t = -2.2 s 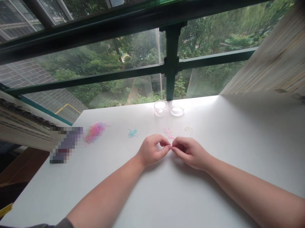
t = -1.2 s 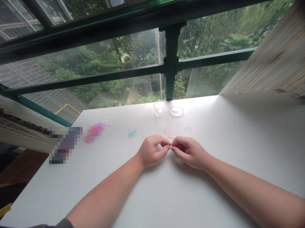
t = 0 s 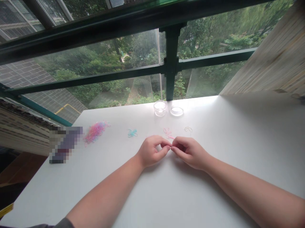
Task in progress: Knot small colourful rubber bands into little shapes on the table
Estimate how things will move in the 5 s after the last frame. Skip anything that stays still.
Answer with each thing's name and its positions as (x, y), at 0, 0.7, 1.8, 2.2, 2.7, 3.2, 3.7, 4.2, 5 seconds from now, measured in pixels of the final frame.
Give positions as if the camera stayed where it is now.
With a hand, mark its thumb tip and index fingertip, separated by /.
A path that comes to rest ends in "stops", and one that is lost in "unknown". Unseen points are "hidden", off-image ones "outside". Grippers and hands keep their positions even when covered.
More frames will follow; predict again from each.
small light blue rubber band: (171, 148) (168, 144) (125, 128) (130, 131) hidden hidden hidden hidden hidden
left hand: (168, 148)/(172, 149) (166, 145)/(167, 146) (123, 130)/(125, 130) (128, 132)/(130, 131) (123, 131)/(128, 128) (72, 147)/(68, 141) (89, 143)/(82, 136) (94, 142)/(93, 135) (96, 142)/(94, 136)

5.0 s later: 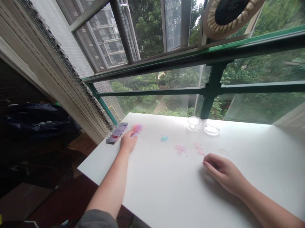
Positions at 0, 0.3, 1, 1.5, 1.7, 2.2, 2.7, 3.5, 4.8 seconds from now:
small pink rubber band: hidden hidden (145, 134) (196, 149) (194, 153) (195, 154) (200, 160) (200, 160) (205, 155)
left hand: (135, 136)/(135, 132) (135, 135)/(135, 130) (144, 135)/(144, 134) (194, 149)/(193, 148) (194, 153)/(192, 152) (193, 155)/(192, 154) (197, 161)/(197, 162) (195, 159)/(196, 160) (195, 163)/(198, 164)
right hand: (204, 163)/(207, 169) (204, 163)/(207, 169) (204, 163)/(207, 168) (205, 163)/(208, 168) (205, 163)/(208, 168) (205, 163)/(206, 167) (205, 161)/(205, 164) (206, 163)/(207, 166) (210, 159)/(210, 162)

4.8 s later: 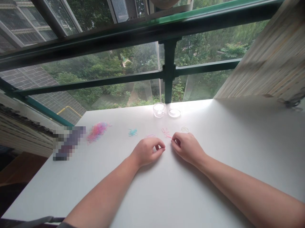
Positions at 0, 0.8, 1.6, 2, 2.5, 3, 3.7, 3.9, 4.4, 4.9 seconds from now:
left hand: (163, 150)/(165, 150) (166, 156)/(169, 149) (167, 150)/(169, 143) (165, 147)/(168, 142) (161, 148)/(164, 148) (162, 149)/(165, 150) (170, 141)/(172, 142) (205, 128)/(205, 129) (190, 136)/(188, 137) (120, 130)/(123, 131)

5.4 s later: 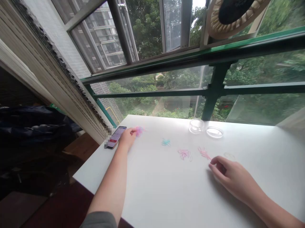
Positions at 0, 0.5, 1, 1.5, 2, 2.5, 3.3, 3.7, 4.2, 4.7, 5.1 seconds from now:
small purple rubber band: hidden hidden hidden (155, 132) (212, 164) (209, 166) (208, 167) stops
left hand: (135, 133)/(137, 132) (143, 134)/(142, 131) (142, 132)/(142, 131) (154, 133)/(155, 132) (213, 166)/(213, 165) (208, 167)/(207, 167) (205, 168)/(205, 166) (204, 169)/(204, 168) stops
right hand: (210, 166)/(212, 169) (211, 165)/(213, 169) (211, 165)/(212, 169) (212, 164)/(213, 168) (210, 168)/(211, 171) (212, 167)/(212, 170) (213, 170)/(214, 173) (213, 170)/(214, 172) (212, 171)/(213, 173) stops

